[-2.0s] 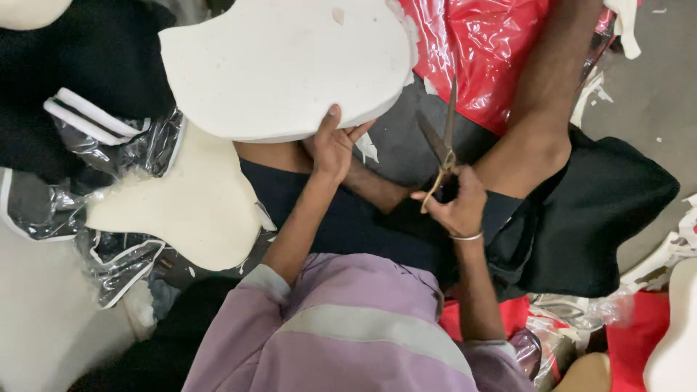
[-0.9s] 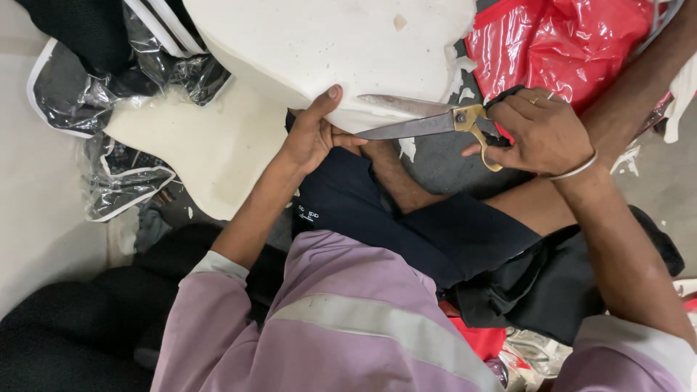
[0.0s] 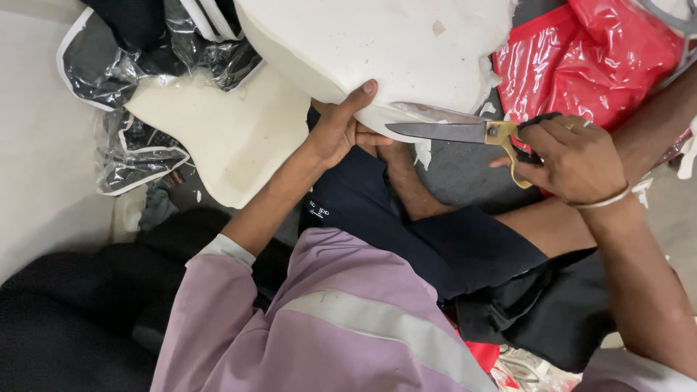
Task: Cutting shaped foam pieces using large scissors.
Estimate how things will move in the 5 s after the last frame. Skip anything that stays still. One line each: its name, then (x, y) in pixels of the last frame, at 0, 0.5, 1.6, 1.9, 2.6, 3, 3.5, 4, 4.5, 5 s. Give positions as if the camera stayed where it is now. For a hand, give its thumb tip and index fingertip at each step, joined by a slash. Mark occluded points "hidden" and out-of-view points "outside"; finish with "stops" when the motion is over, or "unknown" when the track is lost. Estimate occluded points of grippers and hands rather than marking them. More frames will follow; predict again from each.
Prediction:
large brass-handled scissors: (492, 132) (497, 138) (534, 136) (483, 146) (576, 198) (565, 231) (570, 223) (523, 211) (495, 182) (512, 194)
white U-notched foam cushion: (379, 46) (383, 48) (352, 36) (339, 37) (471, 85) (473, 76) (508, 76) (474, 31) outside outside
left hand: (369, 85)/(375, 94) (371, 87)/(376, 94) (320, 98)/(335, 86) (303, 106)/(281, 96) (333, 23)/outside (416, 142)/(394, 113) (451, 105)/(437, 61) unknown
right hand: (507, 162)/(528, 141) (513, 170)/(533, 153) (508, 167)/(509, 168) (465, 167)/(463, 176) (544, 227)/(540, 207) (536, 241)/(525, 240) (541, 237)/(524, 232) (502, 227)/(488, 225) (480, 200)/(466, 206) (495, 208)/(479, 213)

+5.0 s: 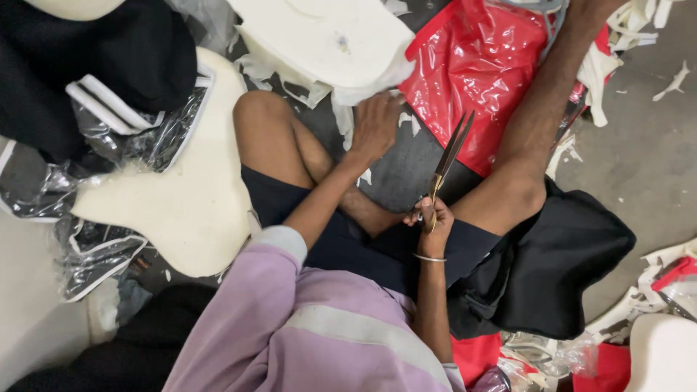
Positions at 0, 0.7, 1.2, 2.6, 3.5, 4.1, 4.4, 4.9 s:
large brass-handled scissors: (438, 181) (464, 185) (388, 258) (352, 211) (348, 209) (346, 215) (323, 216) (310, 220)
white U-notched foam cushion: (321, 30) (297, 37) (314, 104) (296, 116) (303, 117) (302, 115) (308, 114) (311, 118)
ragged white foam strip: hidden hidden (234, 202) (224, 214) (232, 215) stops
left hand: (394, 122)/(403, 97) (322, 125)/(320, 121) (260, 227)/(268, 213) (281, 224)/(290, 241) (285, 228)/(293, 241) (266, 226)/(278, 237) (270, 228)/(279, 247) (268, 229)/(279, 244)
right hand: (427, 198)/(417, 207) (457, 208)/(443, 210) (428, 255)/(406, 279) (374, 200)/(386, 213) (369, 214)/(380, 214) (368, 217)/(365, 224) (350, 210)/(356, 222) (335, 220)/(341, 229)

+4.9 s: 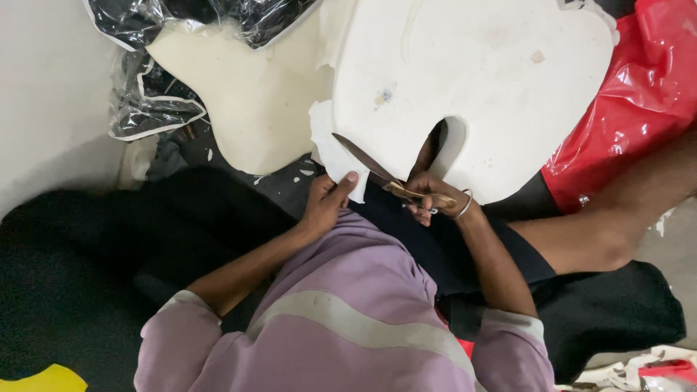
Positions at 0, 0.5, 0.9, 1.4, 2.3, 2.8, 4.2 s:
large brass-handled scissors: (394, 187) (384, 199) (375, 209) (373, 199) (361, 192) (355, 193) (360, 140)
white U-notched foam cushion: (465, 85) (472, 87) (477, 88) (479, 88) (479, 89) (482, 93) (506, 92)
ragged white foam strip: (328, 142) (331, 142) (337, 142) (338, 139) (338, 131) (338, 131) (342, 121)
left hand: (353, 176)/(352, 194) (354, 177)/(357, 192) (352, 180)/(356, 192) (341, 142)/(345, 146) (339, 142)/(345, 147) stops
right hand: (427, 205)/(416, 211) (411, 221)/(403, 229) (395, 233)/(386, 242) (403, 227)/(381, 231) (382, 207)/(354, 214) (370, 211)/(348, 219) (381, 170)/(338, 180)

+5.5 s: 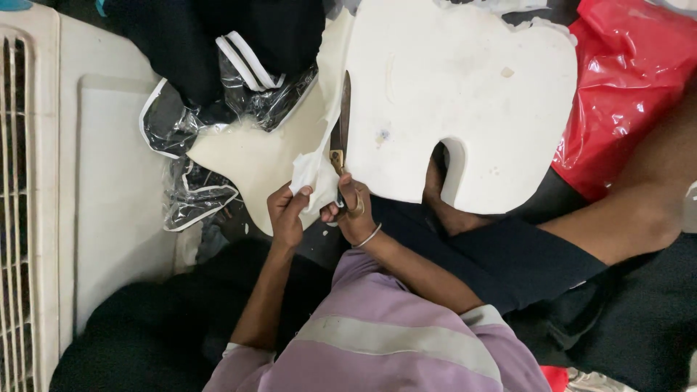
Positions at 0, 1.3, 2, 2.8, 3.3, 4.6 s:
large brass-handled scissors: (338, 159) (343, 138) (335, 98) (338, 79) (341, 79) (584, 203)
white U-notched foam cushion: (454, 103) (455, 93) (461, 95) (461, 93) (462, 92) (475, 98)
ragged white foam strip: (318, 158) (323, 61) (323, 52) (322, 51) (318, 53) (265, 69)
left hand: (307, 190)/(315, 191) (324, 51)/(312, 48) (322, 53)/(312, 56) (321, 54)/(312, 56) (314, 53)/(308, 56) (398, 52)/(385, 28)
right hand: (350, 174)/(327, 197) (364, 143)/(336, 171) (359, 103)/(328, 135) (359, 76)/(332, 115) (356, 78)/(336, 116) (590, 237)/(561, 227)

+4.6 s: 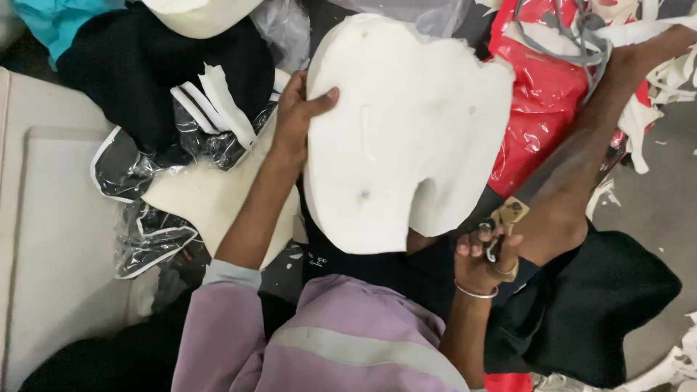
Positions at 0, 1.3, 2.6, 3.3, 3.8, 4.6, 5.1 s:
large brass-handled scissors: (510, 211) (313, 262) (281, 222) (271, 250) (411, 229) (366, 251) (346, 219)
white U-notched foam cushion: (408, 131) (320, 121) (320, 121) (322, 122) (325, 120) (365, 116) (374, 121)
left hand: (339, 96)/(328, 78) (232, 179)/(238, 193) (238, 180)/(247, 183) (226, 168)/(241, 166) (282, 126)/(284, 94) (299, 170)/(310, 166) (318, 181)/(322, 170)
right hand: (519, 240)/(496, 235) (346, 267)/(323, 286) (306, 226)/(297, 253) (283, 266)/(299, 271) (424, 268)/(407, 259) (401, 265)/(366, 277) (387, 220)/(344, 238)

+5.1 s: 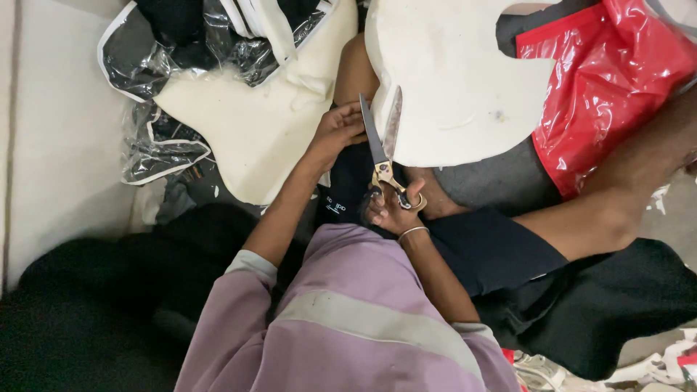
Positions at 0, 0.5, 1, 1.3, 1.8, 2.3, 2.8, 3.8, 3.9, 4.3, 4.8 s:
large brass-handled scissors: (383, 171) (427, 223) (396, 194) (396, 188) (444, 226) (452, 210) (453, 205) (449, 208) (447, 207) (447, 200) (443, 194)
left hand: (365, 121)/(370, 109) (393, 130)/(372, 129) (370, 116)/(369, 116) (357, 105)/(363, 99) (386, 110)/(389, 103) (393, 110)/(394, 106) (391, 110)/(393, 104) (396, 112)/(395, 107) stops
right hand: (428, 183)/(376, 191) (466, 236)/(424, 236) (429, 206)/(403, 220) (428, 199)/(402, 218) (419, 246)/(445, 249) (431, 229)/(466, 242) (434, 223)/(466, 235) (427, 225)/(459, 240) (426, 225)/(458, 239) (428, 218)/(456, 235) (420, 213)/(454, 230)

